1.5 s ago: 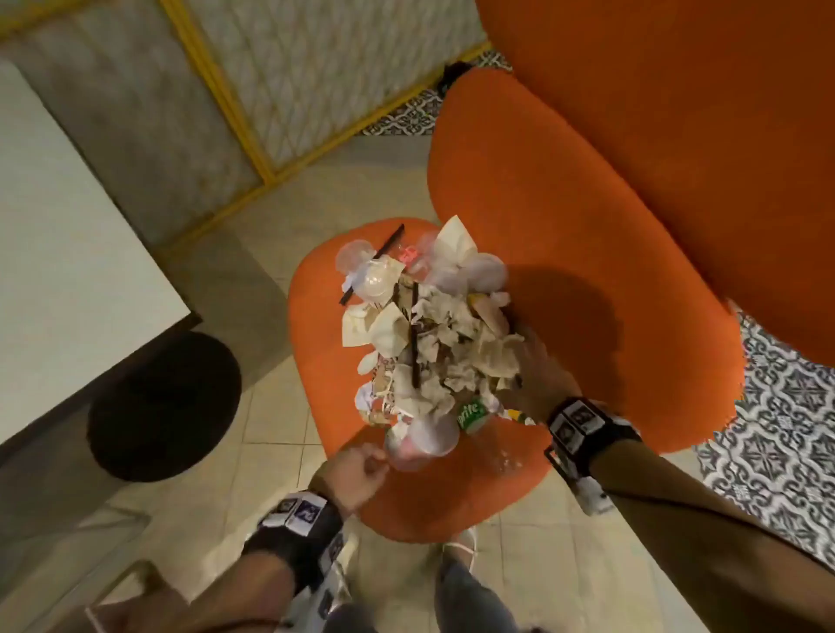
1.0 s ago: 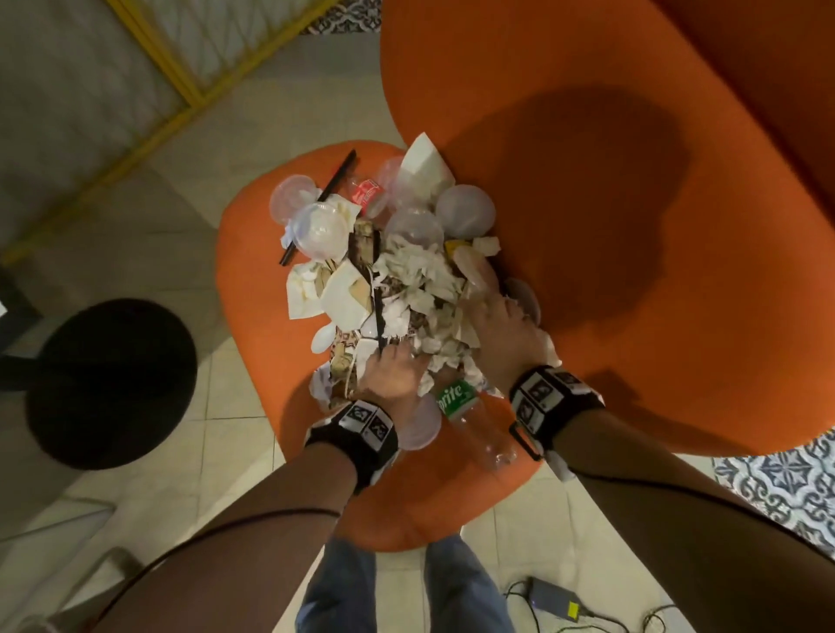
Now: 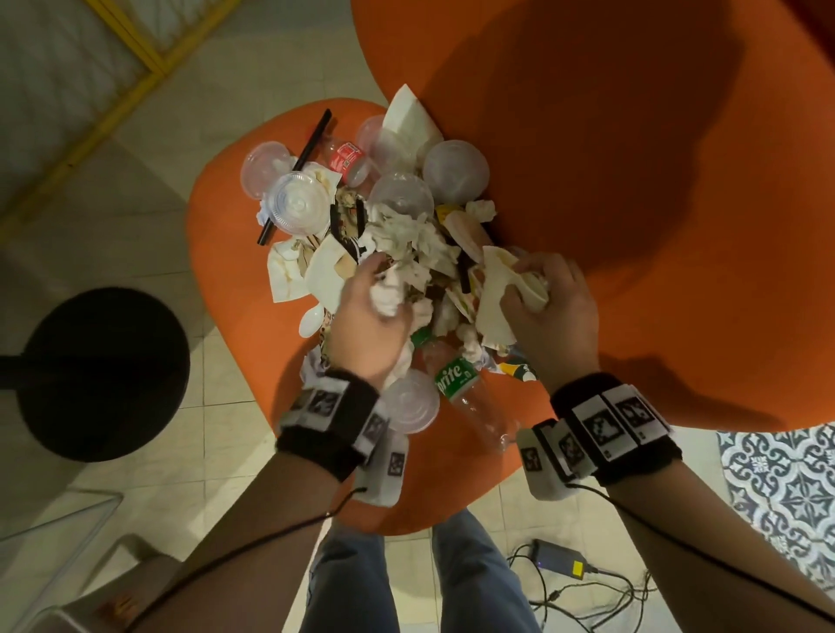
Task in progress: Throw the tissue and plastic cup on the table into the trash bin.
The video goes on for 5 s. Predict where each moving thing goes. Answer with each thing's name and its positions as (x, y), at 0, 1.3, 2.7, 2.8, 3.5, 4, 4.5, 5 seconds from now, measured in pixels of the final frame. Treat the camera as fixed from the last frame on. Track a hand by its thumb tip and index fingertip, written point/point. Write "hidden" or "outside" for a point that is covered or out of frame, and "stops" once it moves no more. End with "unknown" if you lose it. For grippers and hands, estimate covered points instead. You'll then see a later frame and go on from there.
crumpled white tissues: (390, 295) (364, 368) outside outside hidden hidden hidden hidden
cream paper napkin: (506, 294) (397, 319) outside outside hidden hidden hidden hidden
Sprite bottle: (462, 388) (462, 388) (462, 388) (462, 388) (462, 388) (462, 388) (473, 339) (456, 346)
clear plastic cup with black straw: (410, 401) (410, 401) (410, 401) (410, 401) (410, 401) (410, 401) (407, 398) (373, 365)
left hand: (406, 303)/(385, 252) (354, 383)/(329, 363) outside outside (212, 444)/(217, 441) (423, 407)/(364, 368) (422, 407)/(389, 370) (385, 366)/(335, 334)
right hand: (512, 294)/(518, 271) (401, 312)/(401, 286) outside outside (218, 418)/(210, 409) (440, 411)/(467, 354) (463, 373)/(494, 329) (448, 376)/(472, 314)

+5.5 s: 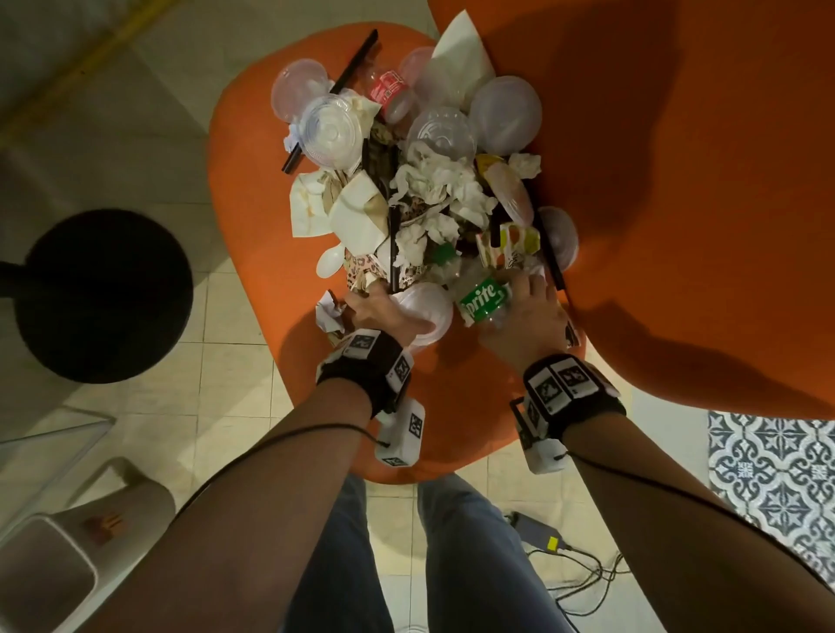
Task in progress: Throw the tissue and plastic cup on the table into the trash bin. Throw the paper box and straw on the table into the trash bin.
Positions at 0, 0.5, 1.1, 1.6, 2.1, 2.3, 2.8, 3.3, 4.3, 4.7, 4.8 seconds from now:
Sprite bottle: (483, 299) (483, 293) (465, 271) (412, 267) (94, 463) outside outside outside hidden hidden hidden
clear plastic cup with black straw: (421, 313) (431, 319) (418, 344) (373, 384) (150, 534) outside outside outside hidden hidden hidden
left hand: (433, 321)/(381, 287) (446, 324)/(400, 301) (440, 347)/(416, 316) (392, 389)/(372, 356) (166, 534)/(149, 511) outside/(51, 625) outside outside (394, 330)/(329, 276) (413, 327)/(370, 271) (429, 315)/(372, 269)
right hand: (478, 329)/(505, 274) (471, 329)/(508, 276) (443, 318)/(486, 254) (395, 316)/(424, 252) (111, 518)/(95, 438) outside outside/(17, 587) outside (475, 328)/(517, 266) (485, 333)/(520, 265) (477, 323)/(514, 264)

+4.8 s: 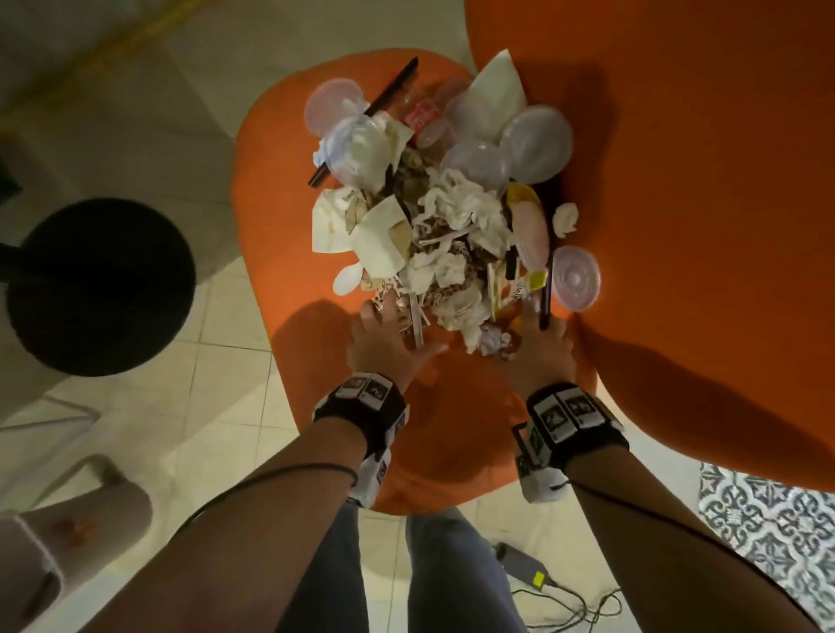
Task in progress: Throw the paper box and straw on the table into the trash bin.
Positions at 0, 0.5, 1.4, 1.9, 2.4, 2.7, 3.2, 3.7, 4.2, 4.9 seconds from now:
brown patterned carton piece with spoon: (394, 300) (397, 296) (373, 348) (401, 338) (377, 340) (358, 349) (344, 357) (353, 349) (346, 355) (175, 486)
yellow-green carton piece with black straw: (522, 287) (516, 292) (510, 348) (486, 354) (502, 362) (450, 354) (436, 363) (444, 372) (451, 381) (211, 492)
left hand: (444, 343)/(389, 291) (434, 318)/(390, 299) (399, 364)/(358, 354) (424, 367)/(392, 339) (416, 357)/(384, 352) (386, 369)/(364, 363) (366, 374)/(349, 374) (376, 369)/(352, 362) (367, 380)/(350, 379) (78, 555)/(60, 556)
right hand: (491, 355)/(532, 298) (469, 307)/(560, 284) (507, 335)/(527, 342) (473, 339)/(506, 342) (503, 355)/(522, 344) (452, 358)/(465, 317) (421, 356)/(440, 329) (427, 377)/(438, 323) (437, 376)/(432, 340) (82, 557)/(90, 513)

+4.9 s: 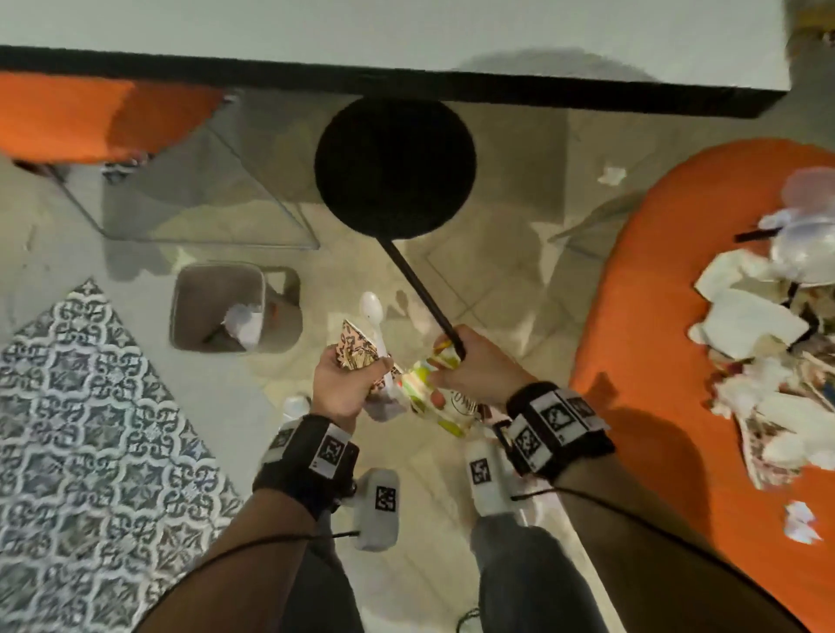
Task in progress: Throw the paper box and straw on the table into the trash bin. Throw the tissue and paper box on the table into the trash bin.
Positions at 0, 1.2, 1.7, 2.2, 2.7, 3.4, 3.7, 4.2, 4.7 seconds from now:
brown patterned carton piece with spoon: (360, 348) (279, 328) (288, 327) (288, 327) hidden hidden hidden hidden hidden
yellow-green carton piece with black straw: (442, 390) (267, 339) (244, 329) (233, 314) stops
stained white napkin: (733, 273) (733, 273) (733, 273) (733, 273) (733, 273) (733, 273) (705, 303) (728, 303) (665, 332)
brown patterned carton piece with tissue: (780, 437) (780, 437) (780, 437) (780, 437) (780, 437) (780, 437) (771, 412) (765, 424) (732, 420)
folded white napkin with scraps: (751, 324) (751, 324) (751, 324) (751, 324) (751, 324) (751, 324) (767, 345) (777, 335) (730, 316)
left hand: (392, 363)/(367, 350) (200, 315)/(206, 309) (170, 314)/(175, 310) (204, 322)/(210, 320) (502, 314)/(511, 310) (776, 403)/(805, 320) (773, 393)/(797, 322) (824, 355)/(808, 325) (716, 353)/(731, 340)
right hand: (426, 375)/(435, 345) (208, 325)/(228, 331) (189, 314)/(204, 324) (265, 304)/(277, 311) (576, 336)/(569, 328) (732, 444)/(816, 411) (754, 424)/(807, 406) (777, 438)/(820, 427) (749, 432)/(795, 403)

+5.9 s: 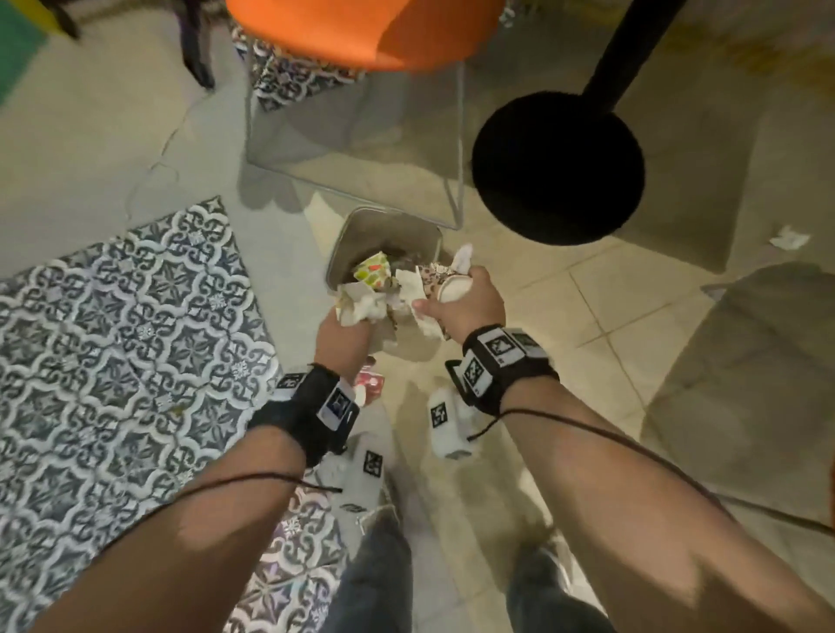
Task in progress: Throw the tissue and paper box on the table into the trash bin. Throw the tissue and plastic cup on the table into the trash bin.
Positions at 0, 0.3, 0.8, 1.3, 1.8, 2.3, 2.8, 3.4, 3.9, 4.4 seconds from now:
stained white napkin: (361, 304) (367, 254) (364, 270) (364, 270) (364, 270) (364, 270) (364, 270) hidden hidden hidden
brown patterned carton piece with tissue: (437, 285) (404, 252) (395, 290) (395, 290) (395, 290) (395, 290) (395, 290) hidden hidden hidden
red carton scrap: (369, 384) (369, 384) (369, 384) (364, 378) (359, 384) (354, 254) (463, 259) hidden hidden hidden
small white tissue scrap: (363, 355) (363, 355) (363, 355) (357, 348) (346, 347) (392, 241) hidden hidden hidden hidden
left hand: (376, 318)/(370, 310) (374, 264)/(362, 264) (325, 290)/(323, 283) (378, 386)/(352, 364) (373, 393)/(343, 381) (367, 258)/(325, 247) (585, 340)/(571, 333) outside outside outside
right hand: (415, 298)/(458, 273) (377, 261)/(409, 245) (382, 262)/(388, 254) (361, 359)/(352, 354) (350, 357)/(342, 356) (375, 279)/(378, 242) (708, 379)/(706, 354) outside outside outside

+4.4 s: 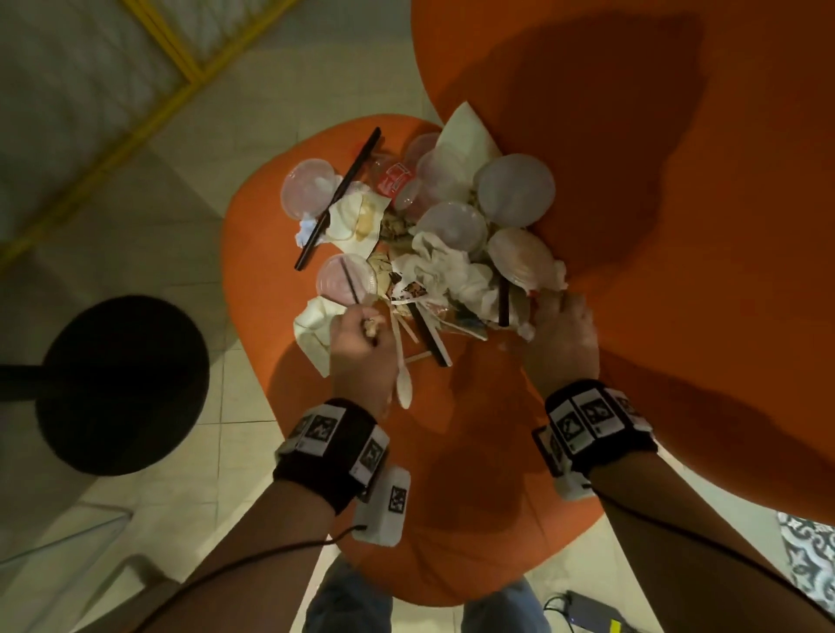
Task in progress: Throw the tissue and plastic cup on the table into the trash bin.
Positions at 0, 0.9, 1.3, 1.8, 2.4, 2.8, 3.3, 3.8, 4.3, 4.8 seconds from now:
folded white napkin with scraps: (320, 332) (371, 337) (381, 321) (378, 310) (390, 408) (405, 399) (421, 391) (432, 365) (401, 353) (154, 517)
clear plastic cup with tissue: (555, 320) (505, 355) (482, 380) (444, 319) (427, 328) (430, 338) (452, 358) (486, 339) (486, 333) (216, 499)
left hand: (380, 325)/(385, 317) (385, 329)/(344, 305) (393, 322)/(355, 253) (389, 318)/(360, 271) (391, 427)/(383, 370) (408, 414)/(396, 353) (417, 395)/(396, 347) (433, 368)/(422, 337) (402, 346)/(377, 317) (182, 501)/(167, 488)
right hand: (499, 344)/(548, 298) (499, 373)/(497, 348) (485, 377)/(485, 360) (427, 311)/(464, 279) (408, 316)/(427, 267) (416, 327)/(436, 274) (437, 349)/(442, 308) (470, 321)/(484, 286) (479, 305)/(504, 269) (183, 483)/(185, 431)

